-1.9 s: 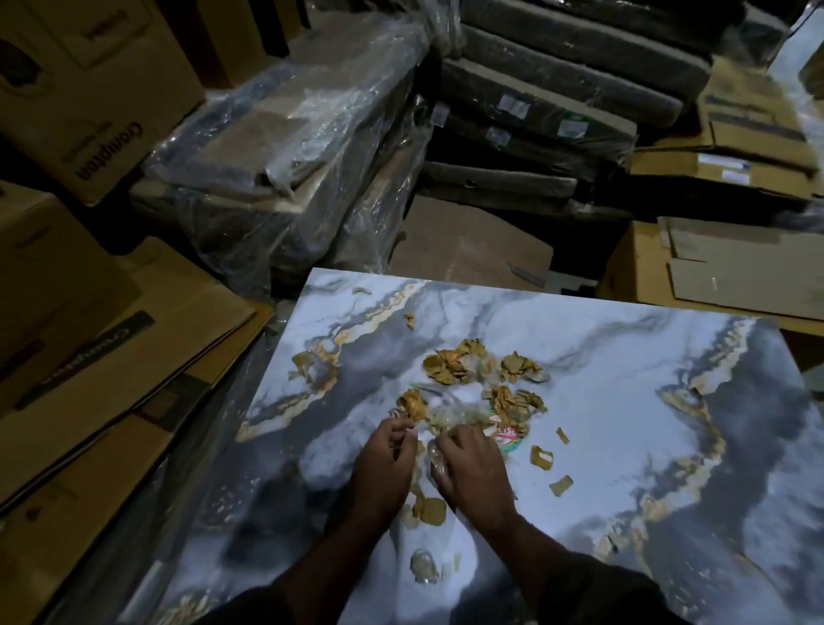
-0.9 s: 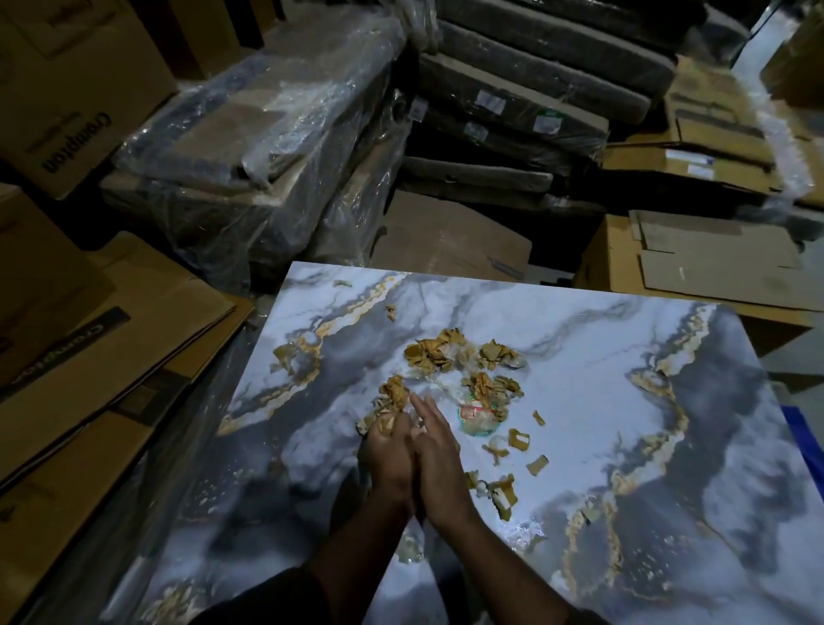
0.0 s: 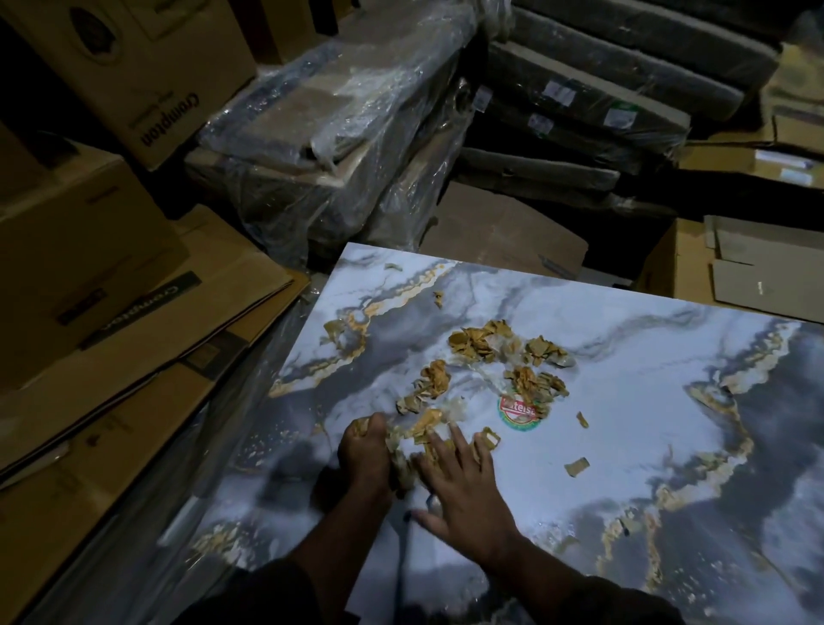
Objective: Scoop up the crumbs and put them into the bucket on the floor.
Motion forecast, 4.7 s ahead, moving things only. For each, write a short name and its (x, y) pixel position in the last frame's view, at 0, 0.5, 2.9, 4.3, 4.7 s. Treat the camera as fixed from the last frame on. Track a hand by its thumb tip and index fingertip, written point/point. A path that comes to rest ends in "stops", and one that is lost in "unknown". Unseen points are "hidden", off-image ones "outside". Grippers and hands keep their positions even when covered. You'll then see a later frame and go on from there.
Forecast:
bunch of tan crumbs: (412, 441) (437, 434) outside hidden hidden
left hand: (378, 419)/(391, 426) (420, 403)/(426, 411) outside outside outside
right hand: (410, 508)/(416, 457) (470, 409)/(471, 434) outside unknown

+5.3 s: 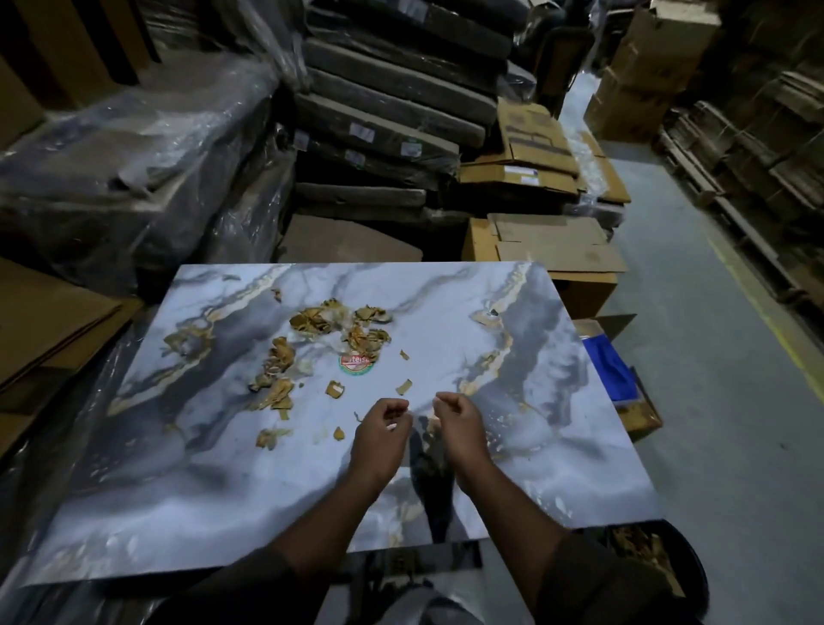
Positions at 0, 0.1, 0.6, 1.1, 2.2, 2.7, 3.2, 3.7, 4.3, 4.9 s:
bunch of tan crumbs: (328, 335) (328, 335) (328, 335) (328, 335) (328, 335) (315, 358) (302, 357) (305, 363) (308, 358) (335, 360)
left hand: (408, 413)/(408, 405) (412, 399)/(412, 393) (421, 338)/(423, 337) (347, 312)/(352, 308) (243, 292)/(241, 287) (266, 298)/(263, 284) (257, 339)/(253, 330) (226, 337)/(213, 330) (288, 396)/(266, 375) (299, 313)/(289, 304)
right hand: (441, 406)/(440, 402) (444, 395)/(443, 391) (484, 354)/(485, 343) (461, 319)/(469, 315) (273, 293)/(270, 286) (305, 311)/(313, 319) (328, 338)/(342, 331) (337, 392)/(376, 383) (324, 384)/(359, 373) (374, 326)/(381, 322)

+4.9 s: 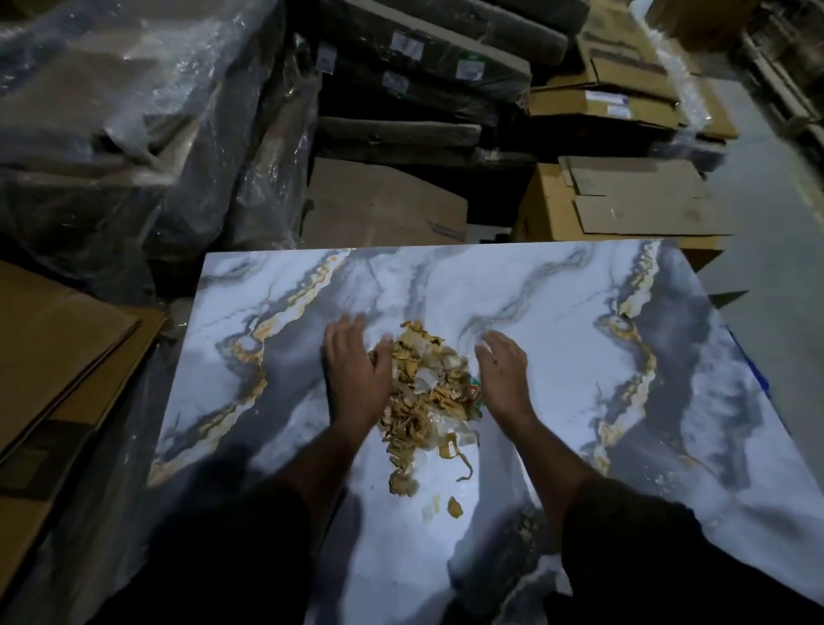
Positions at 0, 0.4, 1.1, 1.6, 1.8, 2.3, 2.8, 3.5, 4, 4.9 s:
bunch of tan crumbs: (429, 393) (431, 408) (426, 383) (466, 377) (480, 379) (574, 482) (755, 585) outside outside (782, 585)
left hand: (385, 337)/(364, 318) (418, 386)/(415, 362) (410, 374)/(422, 370) (457, 367)/(476, 376) (447, 354)/(481, 367) (570, 454)/(604, 424) (779, 533)/(801, 583) outside outside (791, 556)/(770, 555)
right hand: (480, 347)/(482, 337) (425, 427)/(439, 361) (425, 379)/(418, 374) (469, 369)/(461, 377) (495, 377)/(479, 386) (585, 443)/(550, 428) (778, 565)/(726, 560) outside outside (814, 592)/(788, 575)

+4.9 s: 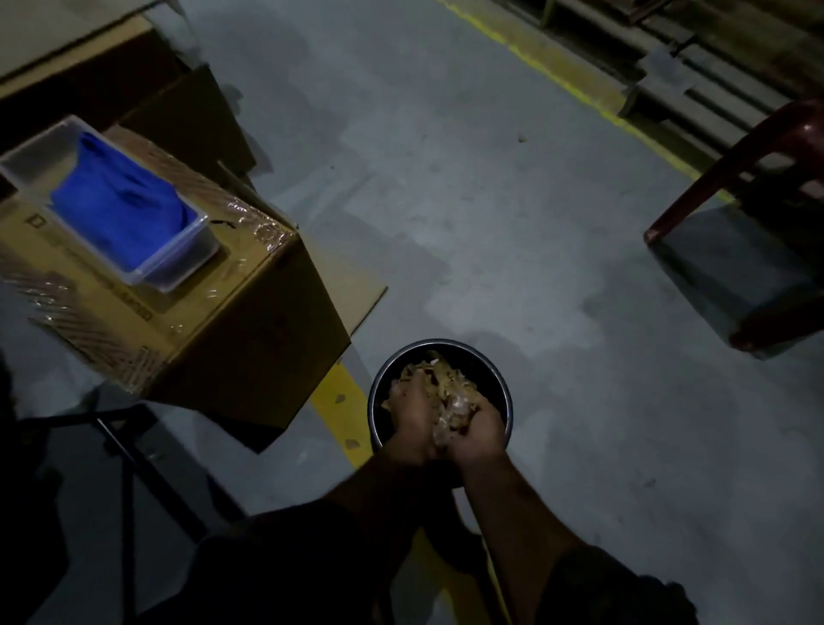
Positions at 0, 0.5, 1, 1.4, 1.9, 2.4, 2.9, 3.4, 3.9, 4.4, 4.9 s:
left hand: (425, 372)/(424, 380) (437, 374)/(456, 384) unknown
right hand: (464, 393)/(444, 391) (494, 384)/(467, 377) unknown

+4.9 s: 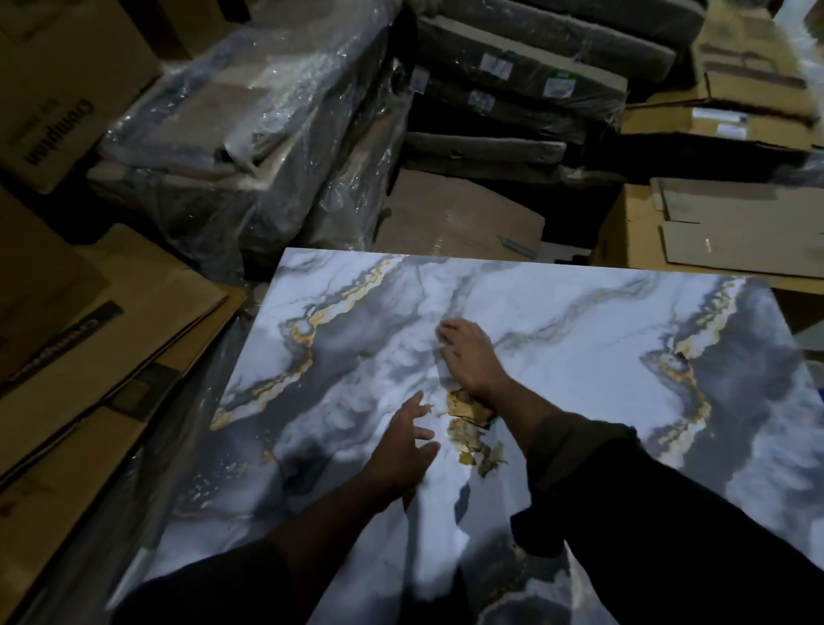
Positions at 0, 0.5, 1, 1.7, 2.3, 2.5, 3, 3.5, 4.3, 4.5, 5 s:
small bunch of tan crumbs: (469, 423) (459, 438) (474, 408) (431, 449) (418, 444) (419, 458) (409, 459) (381, 476) (388, 483) (393, 481) (421, 485)
left hand: (435, 443)/(418, 394) (435, 419)/(432, 387) (418, 408)/(424, 400) (442, 417)/(475, 428) (400, 411)/(458, 429) (424, 426)/(454, 433) unknown
right hand: (443, 346)/(441, 332) (432, 459)/(446, 401) (459, 388)/(469, 410) (427, 428)/(430, 438) (427, 431)/(406, 400) (422, 434)/(414, 407) (423, 425)/(405, 404) (458, 433)/(443, 414) (444, 493)/(438, 486) (455, 464)/(442, 465) (430, 478)/(422, 470)

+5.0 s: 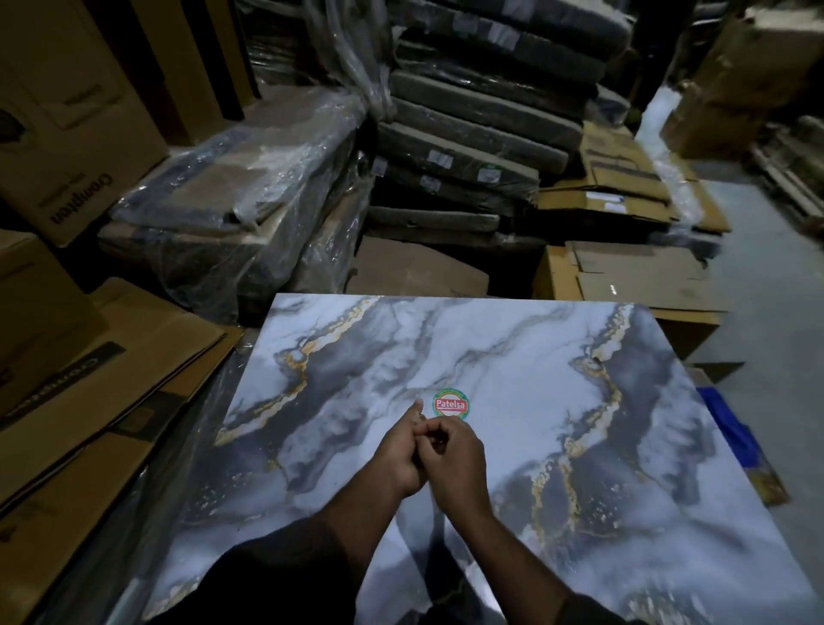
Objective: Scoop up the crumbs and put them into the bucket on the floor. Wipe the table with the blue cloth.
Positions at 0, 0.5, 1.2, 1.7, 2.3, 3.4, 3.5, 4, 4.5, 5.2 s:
small bunch of tan crumbs: (415, 448) (453, 500) outside outside outside hidden hidden hidden hidden hidden
blue cloth: (730, 427) (730, 427) (730, 427) (730, 427) (730, 427) (730, 427) (730, 427) (730, 427) (716, 420) (747, 386)
left hand: (428, 401)/(460, 422) (463, 444)/(452, 474) outside outside outside outside outside (818, 455)/(823, 458) (744, 406)/(752, 409) (753, 378)/(770, 384)
right hand: (423, 439)/(416, 432) (485, 495)/(481, 488) outside/(818, 608) outside outside outside outside (818, 458)/(815, 457) (739, 431)/(758, 424) (767, 375)/(758, 377)

